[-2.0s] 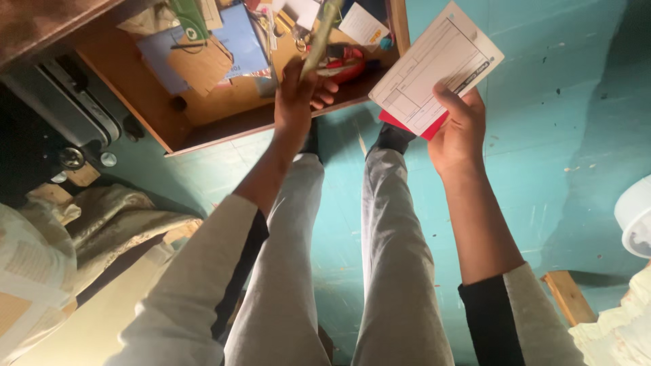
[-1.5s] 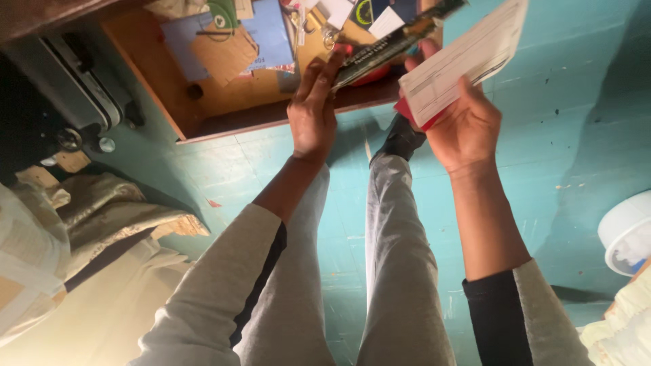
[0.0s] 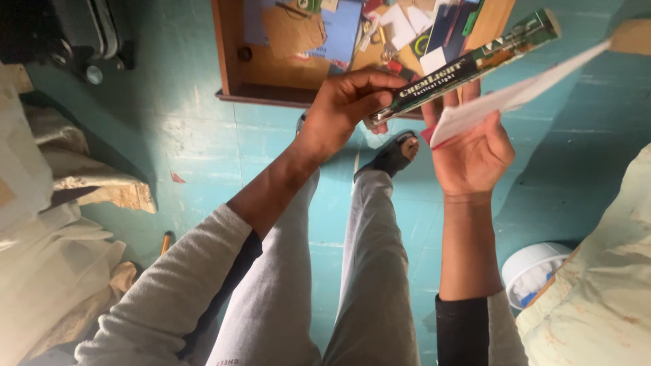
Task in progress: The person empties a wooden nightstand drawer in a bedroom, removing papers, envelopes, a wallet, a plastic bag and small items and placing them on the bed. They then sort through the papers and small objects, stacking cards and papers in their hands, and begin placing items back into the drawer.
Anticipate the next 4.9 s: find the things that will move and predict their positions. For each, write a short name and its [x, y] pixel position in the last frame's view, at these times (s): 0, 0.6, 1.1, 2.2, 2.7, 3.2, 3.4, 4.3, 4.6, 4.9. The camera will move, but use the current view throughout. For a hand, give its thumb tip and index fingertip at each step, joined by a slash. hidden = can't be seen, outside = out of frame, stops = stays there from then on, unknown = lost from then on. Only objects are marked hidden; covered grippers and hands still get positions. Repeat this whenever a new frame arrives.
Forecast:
white printed form with red card: [509, 98] [507, 123] [464, 138] [616, 209] outside hidden hidden hidden hidden hidden
green ChemLight glow stick packet: [463, 68] [404, 15] hidden hidden hidden hidden outside stops
dark blue wallet with cards: [450, 28] [450, 28] [450, 28] [450, 28] [450, 28] [450, 28] [450, 28] hidden hidden [413, 64]
left hand: [389, 97]/[404, 84] [332, 28]/[345, 13] outside [525, 190]/[521, 169] outside [497, 160]/[496, 156] [454, 128]/[456, 122] unknown
right hand: [496, 113]/[473, 68] [497, 138]/[498, 98] [461, 154]/[463, 120] [546, 205]/[548, 186] outside unknown

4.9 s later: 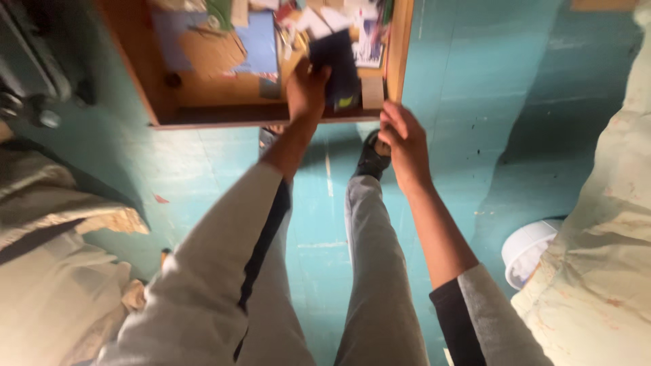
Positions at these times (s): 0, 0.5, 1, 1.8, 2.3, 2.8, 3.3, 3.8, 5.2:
dark blue wallet with cards: [335, 67] [340, 173] [486, 241] outside outside outside outside outside hidden
left hand: [332, 58]/[320, 58] [320, 184]/[317, 154] [492, 308]/[518, 259] outside outside outside outside outside [243, 119]/[241, 113]
right hand: [381, 122]/[385, 98] [363, 230]/[364, 177] outside/[560, 353] outside outside outside outside outside [226, 87]/[223, 78]

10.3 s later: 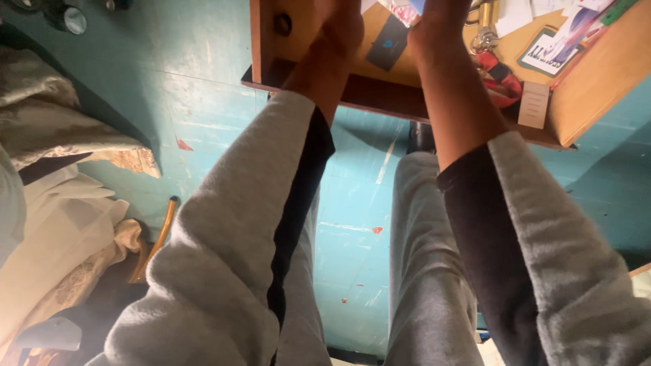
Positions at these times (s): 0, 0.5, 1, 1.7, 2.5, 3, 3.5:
blue and brown envelope bundle: hidden [413, 18] [380, 62] [550, 135] outside outside hidden

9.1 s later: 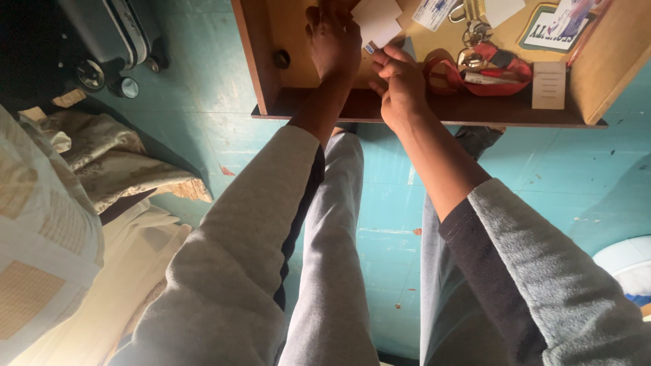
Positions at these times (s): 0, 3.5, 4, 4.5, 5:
small stack of white cards: [376, 20] [583, 132] [563, 113] outside [643, 107]
security badge with purple and white card: [557, 26] [558, 45] [530, 66] outside [633, 126]
small beige printed card: [548, 85] [548, 85] [548, 85] [548, 85] [508, 63]
left hand: [348, 17]/outside [531, 9]/[510, 12] [493, 57]/[494, 40] [487, 71]/[498, 53] [459, 74]/[465, 59]
right hand: [373, 52]/[375, 15] [586, 134]/[596, 108] [570, 115]/[570, 91] outside [645, 114]/outside

